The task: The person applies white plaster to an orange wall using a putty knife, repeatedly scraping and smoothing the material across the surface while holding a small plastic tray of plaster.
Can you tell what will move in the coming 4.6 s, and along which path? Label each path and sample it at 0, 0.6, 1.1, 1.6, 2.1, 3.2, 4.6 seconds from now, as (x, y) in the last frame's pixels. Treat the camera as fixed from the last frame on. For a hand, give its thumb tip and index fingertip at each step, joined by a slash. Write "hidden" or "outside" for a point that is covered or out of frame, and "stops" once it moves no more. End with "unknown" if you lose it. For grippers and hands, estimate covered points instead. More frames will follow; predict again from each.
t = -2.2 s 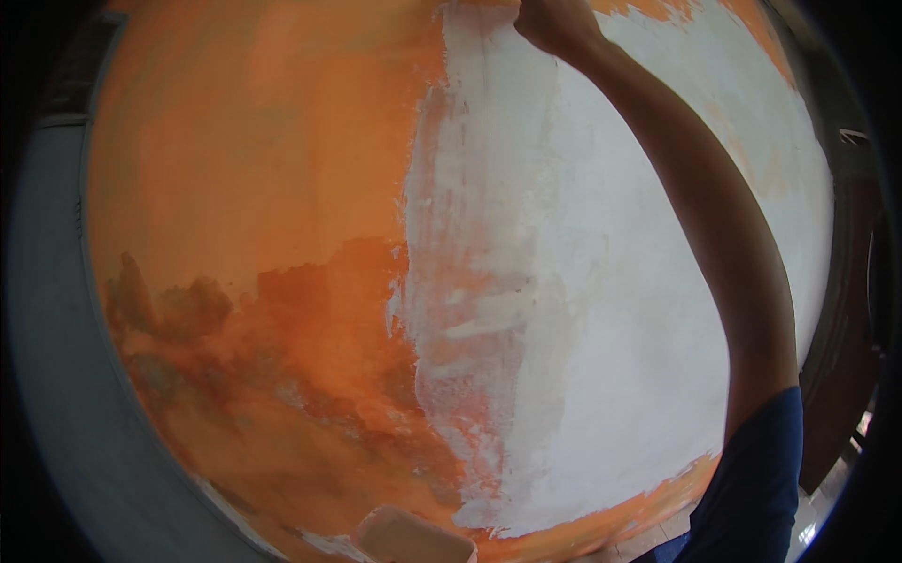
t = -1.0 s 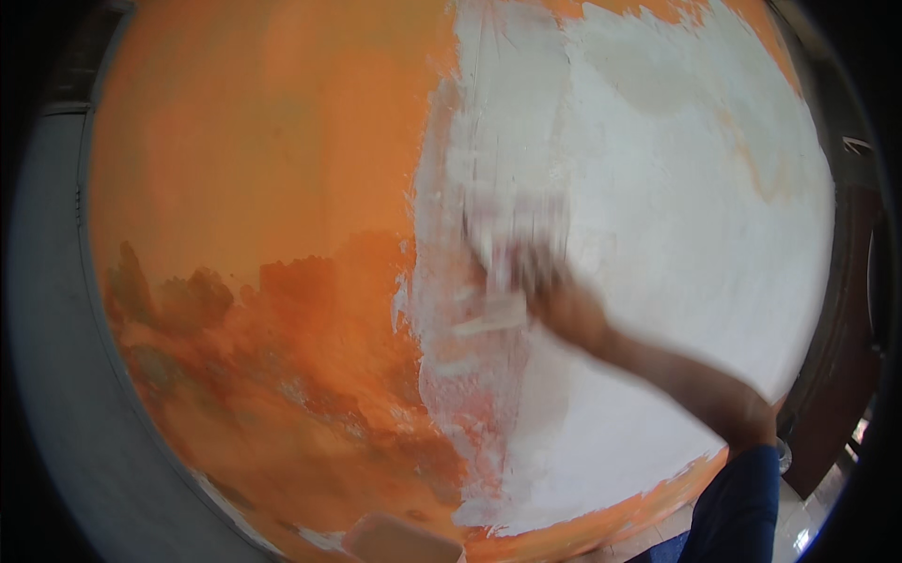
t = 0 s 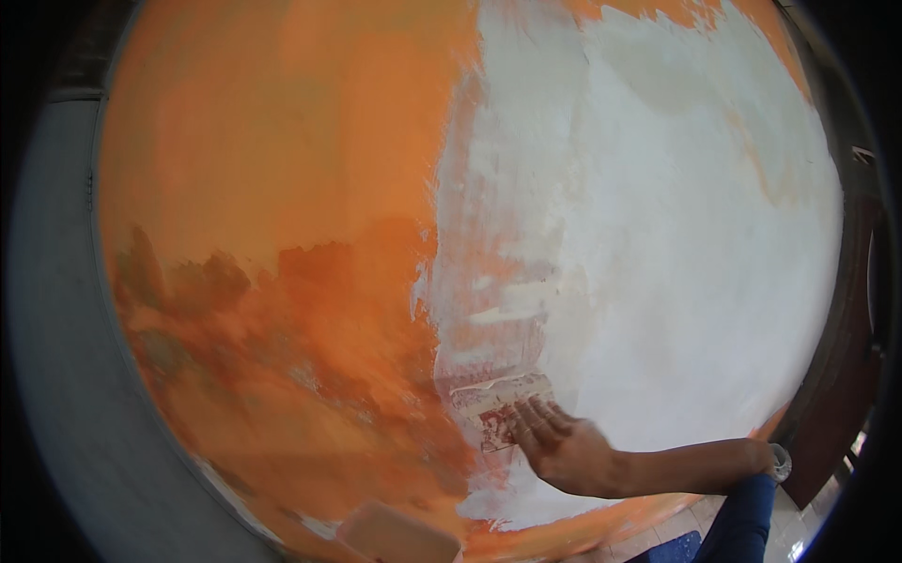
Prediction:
red plaster-covered putty knife: (499, 408) (548, 314) (580, 233) (515, 456) (542, 368) (549, 341) (533, 352)
small pink plastic tray of plaster: (397, 538) (411, 543) (418, 546) (420, 556) (431, 554) (426, 554) (435, 557)
left hand: (385, 558)/(395, 556) (397, 560)/(407, 556) (401, 557)/(412, 555) outside/(412, 562) outside/(424, 560) outside/(422, 560) outside
right hand: (539, 437)/(524, 410) (557, 374)/(553, 340) (598, 296)/(586, 256) (556, 485)/(542, 465) (580, 366)/(580, 361) (565, 392)/(558, 371) (553, 398)/(550, 381)

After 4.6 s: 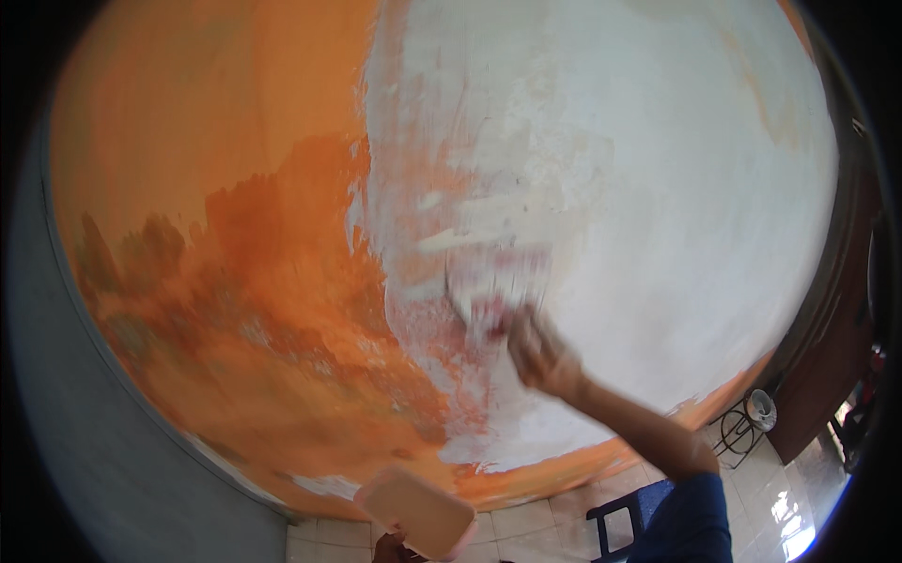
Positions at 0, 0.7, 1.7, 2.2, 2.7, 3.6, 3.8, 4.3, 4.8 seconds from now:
red plaster-covered putty knife: (496, 287) (516, 366) (505, 218) (467, 321) outside (490, 280) (480, 410) (462, 132) (514, 123)
right hand: (522, 339)/(517, 320) (544, 411)/(535, 401) (554, 248)/(532, 230) (513, 357)/(501, 345) outside (519, 335)/(511, 317) (515, 441)/(507, 431) (504, 197)/(487, 175) (570, 189)/(555, 166)

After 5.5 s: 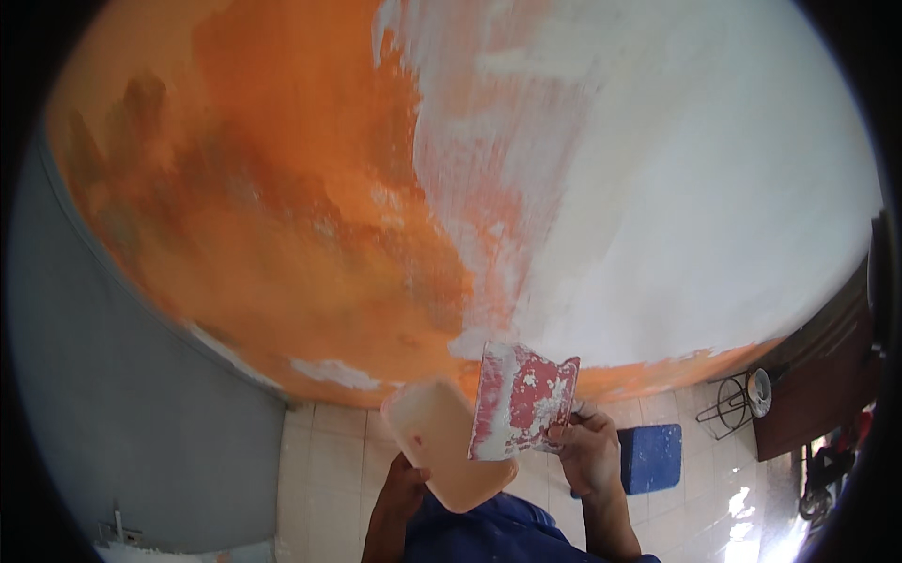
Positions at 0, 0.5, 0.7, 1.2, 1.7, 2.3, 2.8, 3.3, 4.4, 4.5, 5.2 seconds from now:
red plaster-covered putty knife: (524, 401) (504, 441) (481, 441) (462, 452) (507, 424) (507, 415) (508, 402) (517, 390) (507, 379) (512, 374) (523, 41)
small pink plastic tray of plaster: (445, 445) (461, 452) (468, 453) (467, 450) (462, 456) (464, 449) (463, 440) (466, 440) (464, 435) (467, 435) (468, 419)
left hand: (431, 470)/(435, 435) (454, 480)/(447, 437) (456, 484)/(448, 442) (459, 486)/(445, 442) (450, 482)/(443, 443) (452, 477)/(435, 434) (440, 464)/(439, 432) (441, 462)/(445, 431) (433, 448)/(455, 427) (432, 447)/(456, 428) (438, 436)/(458, 414)
right hand: (555, 431)/(553, 404) (524, 451)/(531, 434) (504, 449)/(507, 432) (479, 464)/(481, 441) (528, 432)/(535, 415) (523, 430)/(532, 408) (527, 418)/(523, 401) (532, 409)/(531, 391) (542, 394)/(528, 378) (544, 392)/(530, 374) (563, 109)/(552, 47)

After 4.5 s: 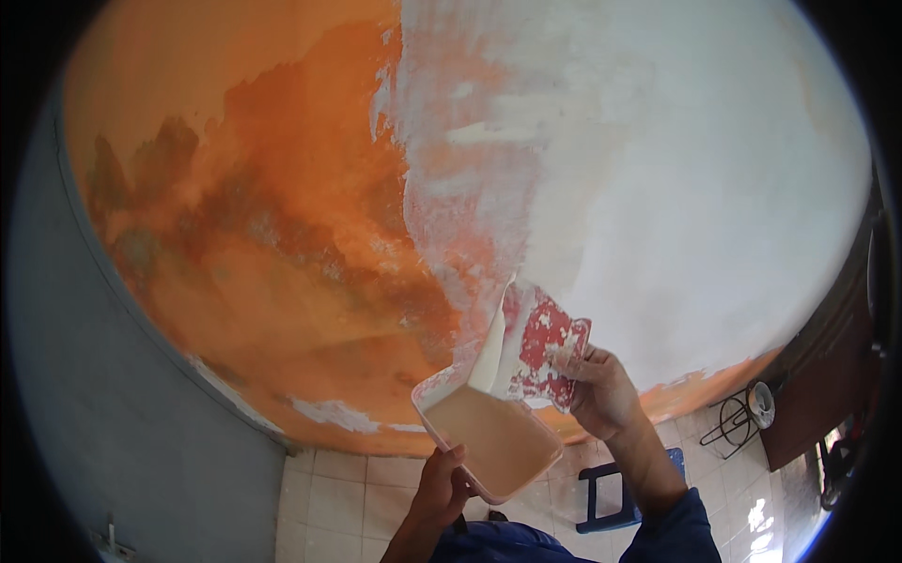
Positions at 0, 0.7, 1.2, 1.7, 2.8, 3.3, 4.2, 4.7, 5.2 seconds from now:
red plaster-covered putty knife: (531, 346) (525, 80) (507, 201) (486, 285) (559, 95) (508, 308) (573, 90) (528, 229) (522, 304)
small pink plastic tray of plaster: (488, 434) (489, 413) (429, 435) (414, 439) (373, 437) (376, 438) stops
left hand: (456, 444)/(474, 432) (463, 426)/(477, 414) (415, 451)/(420, 440) (399, 454)/(406, 444) (358, 454)/(365, 444) (359, 455)/(366, 443) (362, 451)/(369, 439) (360, 456)/(363, 445) (367, 456)/(368, 439)
right hand: (562, 357)/(547, 346) (552, 124)/(543, 82) (542, 242)/(535, 203) (496, 313)/(497, 282) (565, 164)/(566, 114) (525, 339)/(523, 306) (599, 158)/(590, 102) (567, 272)/(552, 230) (536, 344)/(527, 314)

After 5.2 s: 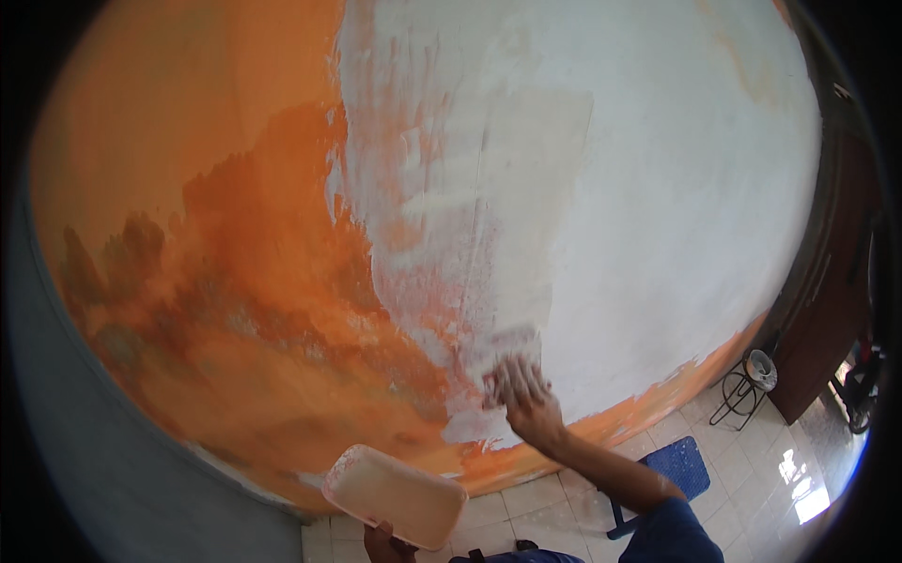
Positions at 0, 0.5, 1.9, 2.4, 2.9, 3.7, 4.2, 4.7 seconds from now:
red plaster-covered putty knife: (499, 360) (507, 109) (502, 141) (520, 227) (493, 352) (554, 197) (471, 323) (531, 162)
right hand: (519, 393)/(505, 369) (526, 169)/(515, 128) (520, 200)/(506, 154) (568, 277)/(537, 233) (524, 374)/(499, 352) (600, 236)/(572, 198) (483, 360)/(474, 328) (550, 222)/(535, 183)

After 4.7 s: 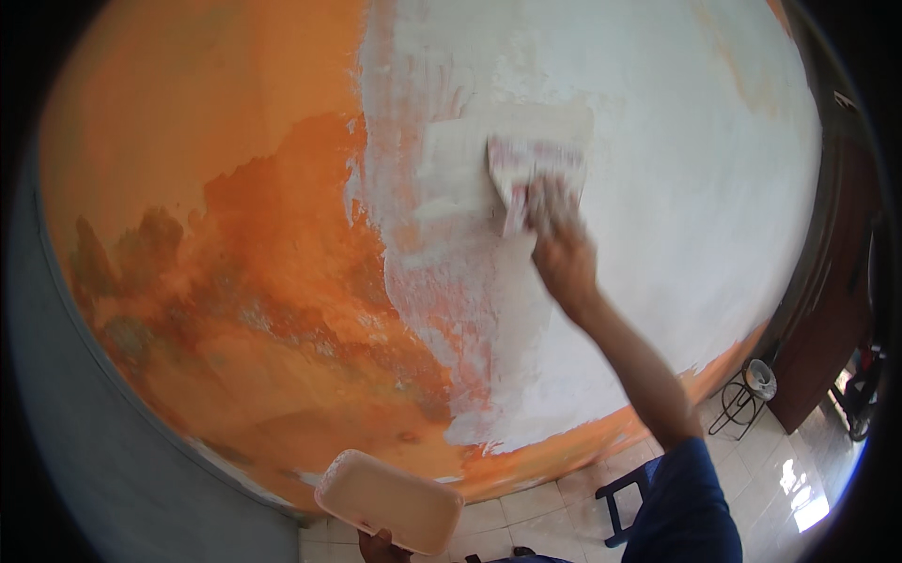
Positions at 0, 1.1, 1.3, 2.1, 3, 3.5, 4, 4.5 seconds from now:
red plaster-covered putty knife: (533, 176) (489, 365) (504, 198) (522, 219) (571, 183) (520, 362) (486, 367) (494, 236)
right hand: (550, 233)/(536, 196) (513, 388)/(495, 364) (544, 251)/(528, 208) (545, 270)/(532, 227) (579, 231)/(572, 197) (538, 379)/(540, 366) (497, 402)/(485, 376) (509, 282)/(497, 248)

